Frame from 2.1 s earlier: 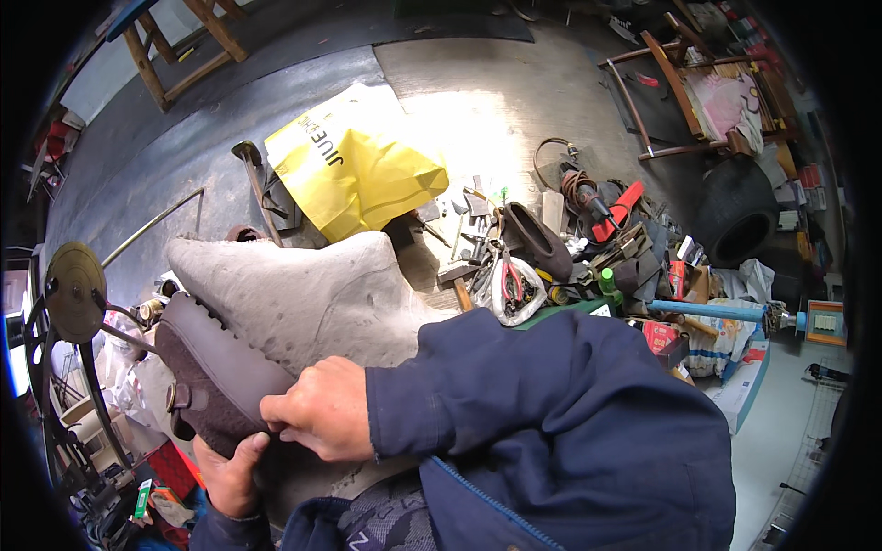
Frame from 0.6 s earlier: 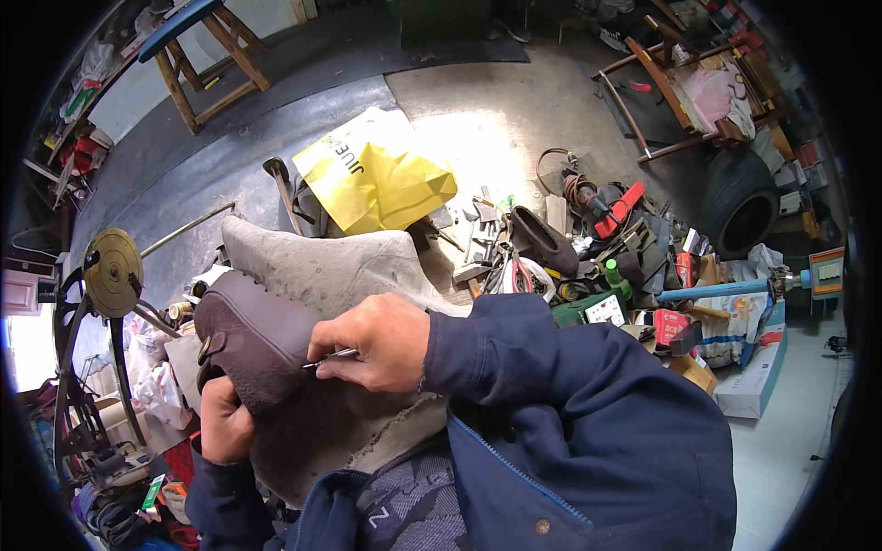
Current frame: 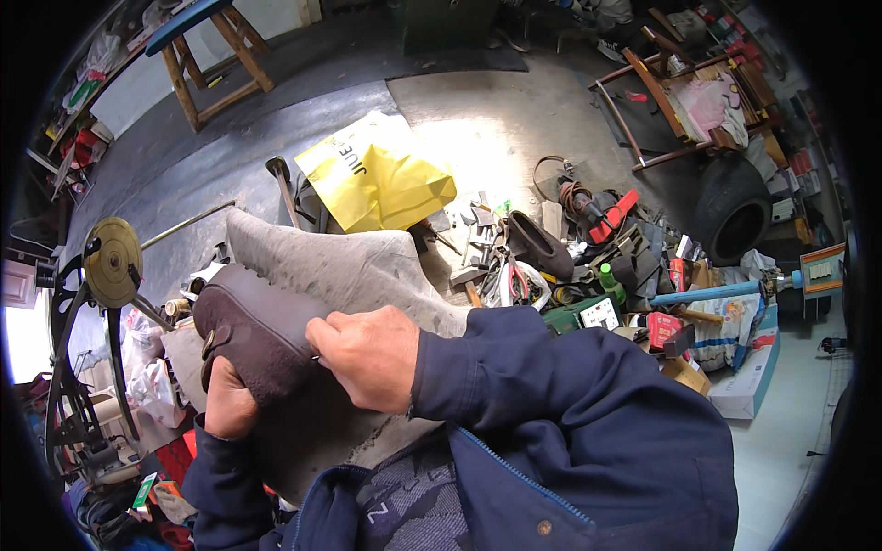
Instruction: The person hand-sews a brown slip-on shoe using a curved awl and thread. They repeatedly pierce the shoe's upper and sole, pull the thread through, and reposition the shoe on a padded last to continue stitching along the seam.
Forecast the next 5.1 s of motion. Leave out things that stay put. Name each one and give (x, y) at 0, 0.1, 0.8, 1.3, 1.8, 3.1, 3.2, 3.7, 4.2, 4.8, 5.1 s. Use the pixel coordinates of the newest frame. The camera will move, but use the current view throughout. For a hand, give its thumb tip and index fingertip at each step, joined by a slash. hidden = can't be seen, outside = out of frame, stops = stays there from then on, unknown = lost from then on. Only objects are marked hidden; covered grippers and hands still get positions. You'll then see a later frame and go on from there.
brown slip-on shoe: (254, 331) (256, 331) (263, 333) (263, 333) (258, 334) (254, 337) (251, 338) (249, 335) (240, 343) (253, 337) (252, 337)
metal sewing awl: (317, 358) (321, 359) (356, 334) (356, 337) (351, 320) (352, 390) (352, 360) (484, 229) (422, 317) (357, 329) (363, 350)
thin sewing thread: hidden hidden hidden hidden hidden (328, 388) (331, 373) (347, 357) (363, 341) (236, 390) (220, 397)
left hand: (288, 373)/(287, 348) (287, 379)/(289, 357) (270, 377)/(283, 368) (267, 373)/(284, 347) (267, 388)/(269, 373) (309, 389)/(314, 367) (307, 383)/(306, 370) (288, 359)/(283, 357) (193, 424)/(232, 412) (139, 393)/(172, 395) (112, 418)/(141, 428)
right hand: (329, 364)/(328, 343) (326, 373)/(327, 342) (348, 364)/(385, 322) (375, 325)/(349, 332) (321, 371)/(346, 328) (358, 399)/(340, 389) (362, 369)/(347, 352) (483, 189)/(445, 190) (394, 331)/(394, 341) (327, 376)/(360, 343) (323, 380)/(354, 357)

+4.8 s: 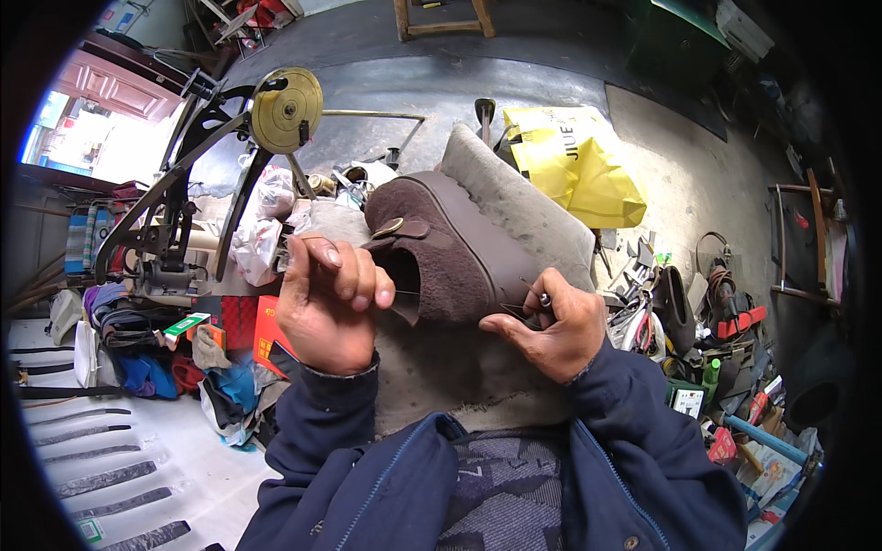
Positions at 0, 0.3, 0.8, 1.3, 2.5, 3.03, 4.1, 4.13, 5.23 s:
brown slip-on shoe: (448, 251) (446, 250) (451, 251) (451, 251) (463, 244) (467, 243) (462, 240) stops
metal sewing awl: (543, 298) (538, 319) (542, 323) (536, 325) (618, 270) (527, 316) (527, 296) (527, 295) (517, 295)
thin sewing thread: (405, 292) (369, 288) (351, 308) hidden hidden hidden hidden hidden hidden
left hand: (279, 239)/(326, 261) (222, 249)/(254, 275) (190, 283)/(213, 305) (244, 289)/(255, 298) (485, 293)/(484, 260) (495, 292)/(489, 269) (488, 291)/(488, 266) (489, 293)/(489, 267) (474, 295)/(468, 256)
right hand: (488, 324)/(538, 312) (483, 326)/(526, 320) (490, 329)/(532, 327) (490, 328)/(530, 328) (593, 255)/(585, 267) (544, 353)/(532, 302) (552, 318)/(520, 290) (551, 315)/(520, 289) (512, 305)/(505, 286)

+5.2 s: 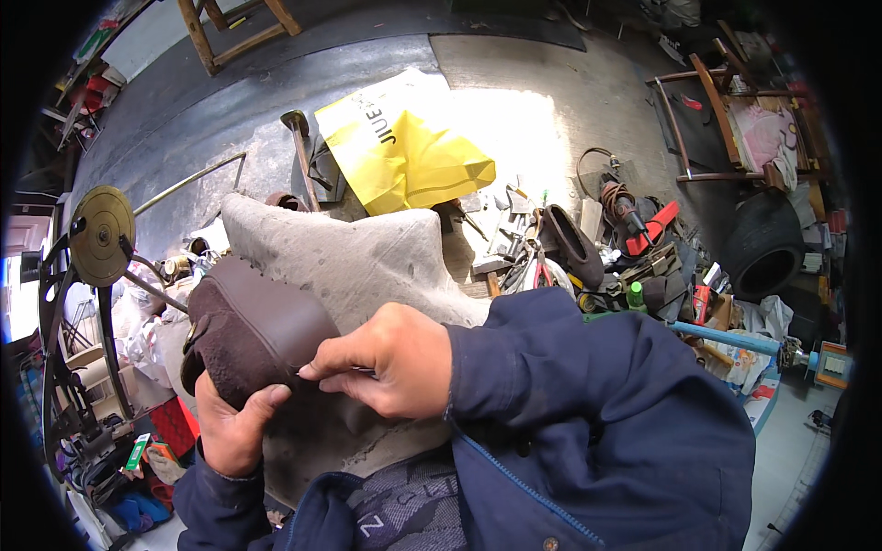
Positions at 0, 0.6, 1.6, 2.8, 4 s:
brown slip-on shoe: (256, 328) (246, 334) (245, 335) (247, 326) (233, 356)
metal sewing awl: (331, 372) (325, 368) (373, 335) hidden (381, 385)
left hand: (287, 393)/(274, 345) (292, 397)/(282, 351) (265, 374)/(261, 376) (294, 350)/(308, 336) (269, 374)/(276, 383)
right hand: (330, 384)/(312, 371) (336, 377)/(328, 366) (370, 350)/(366, 337) (362, 350)/(367, 321) (389, 421)/(348, 317)

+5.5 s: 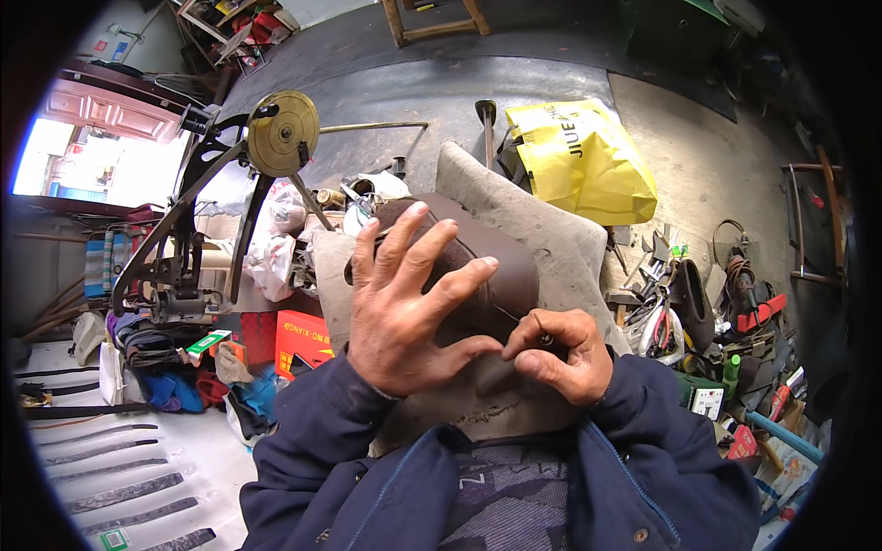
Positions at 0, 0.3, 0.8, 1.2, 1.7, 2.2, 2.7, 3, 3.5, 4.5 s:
metal sewing awl: (542, 337) (549, 329) (558, 316) (547, 327) (555, 332) (528, 315) (688, 282) (609, 280) (597, 325) (534, 316)
thin sewing thread: (507, 314) (515, 312) (517, 313) (514, 322) (523, 323) (504, 348) (501, 337) (499, 331) (496, 320) (327, 311)
left hand: (488, 338)/(482, 264) (487, 325)/(481, 261) (489, 327)/(478, 254) (477, 323)/(482, 292) (469, 302)/(469, 293) (471, 293)/(469, 285) (469, 291)/(467, 282) (469, 293)/(468, 283) (373, 311)/(365, 288) (198, 281)/(222, 291)
right hand: (514, 361)/(516, 356) (523, 339)/(531, 352) (544, 326)/(539, 318) (543, 329)/(532, 331) (549, 343)/(543, 324) (534, 328)/(526, 308) (716, 245)/(697, 229) (574, 294)/(580, 253) (622, 289)/(590, 320) (487, 323)/(530, 321)

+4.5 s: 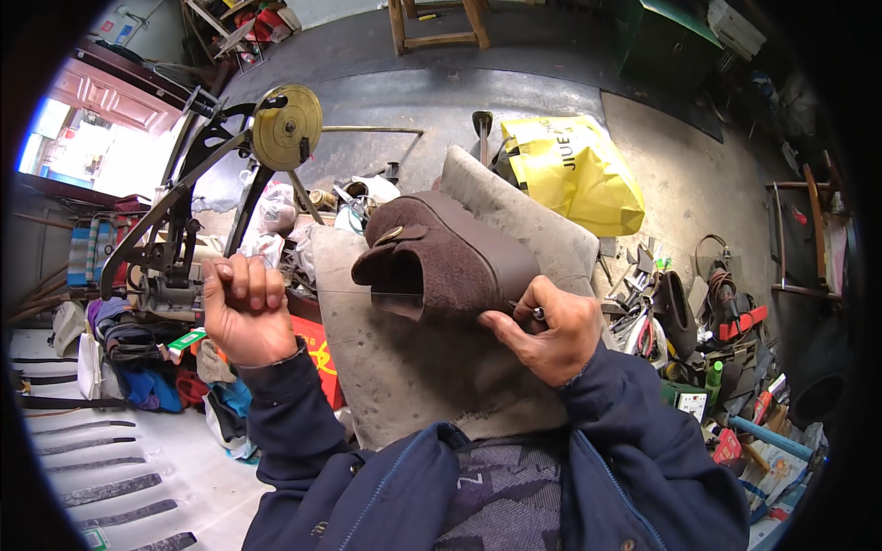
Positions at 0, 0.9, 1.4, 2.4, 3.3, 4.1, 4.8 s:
brown slip-on shoe: (446, 259) (444, 259) (451, 254) (563, 281) (568, 280) (562, 256) (557, 267)
metal sewing awl: (535, 314) (533, 320) (568, 286) (657, 293) (651, 330) (642, 307) (630, 313)
left hand: (197, 264)/(222, 276) (352, 318)/(320, 296) (469, 317)/(485, 281) (614, 335)/(628, 299) (609, 296)/(603, 292) (599, 275)/(599, 263) (602, 301)/(593, 277)
right hand: (489, 321)/(531, 318) (488, 317)/(523, 323) (529, 299)/(543, 262) (634, 294)/(622, 257) (622, 323)/(627, 284) (615, 299)/(617, 263) (637, 346)/(637, 300)

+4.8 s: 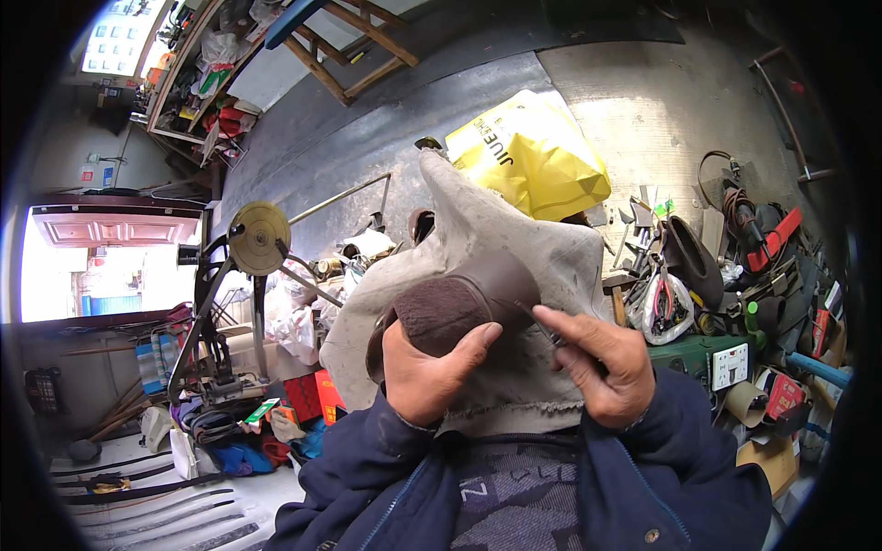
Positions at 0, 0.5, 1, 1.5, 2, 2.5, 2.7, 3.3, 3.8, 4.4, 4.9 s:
brown slip-on shoe: (455, 306) (456, 304) (453, 306) (446, 305) (440, 308) (444, 307) (445, 307) (442, 319) (411, 342) (411, 332) (350, 359)
metal sewing awl: (546, 328) (509, 322) (505, 323) (508, 318) (511, 322) (514, 328) (520, 327) (527, 319) (536, 309) (552, 289) (532, 299)
left hand: (494, 332)/(483, 309) (487, 329)/(481, 307) (482, 335)/(475, 305) (475, 336)/(474, 307) (475, 342)/(473, 310) (485, 338)/(479, 308) (490, 334)/(478, 304) (411, 347)/(444, 315) (399, 361)/(407, 341) (429, 372)/(427, 357) (358, 389)/(375, 390)
right hand: (571, 356)/(543, 315) (549, 361)/(515, 318) (553, 366)/(516, 324) (553, 331)/(510, 319) (549, 332)/(519, 320) (539, 333)/(516, 324) (542, 336)/(526, 324) (539, 327)/(529, 318) (544, 316)/(536, 302) (557, 296)/(551, 279) (537, 308)/(529, 294)

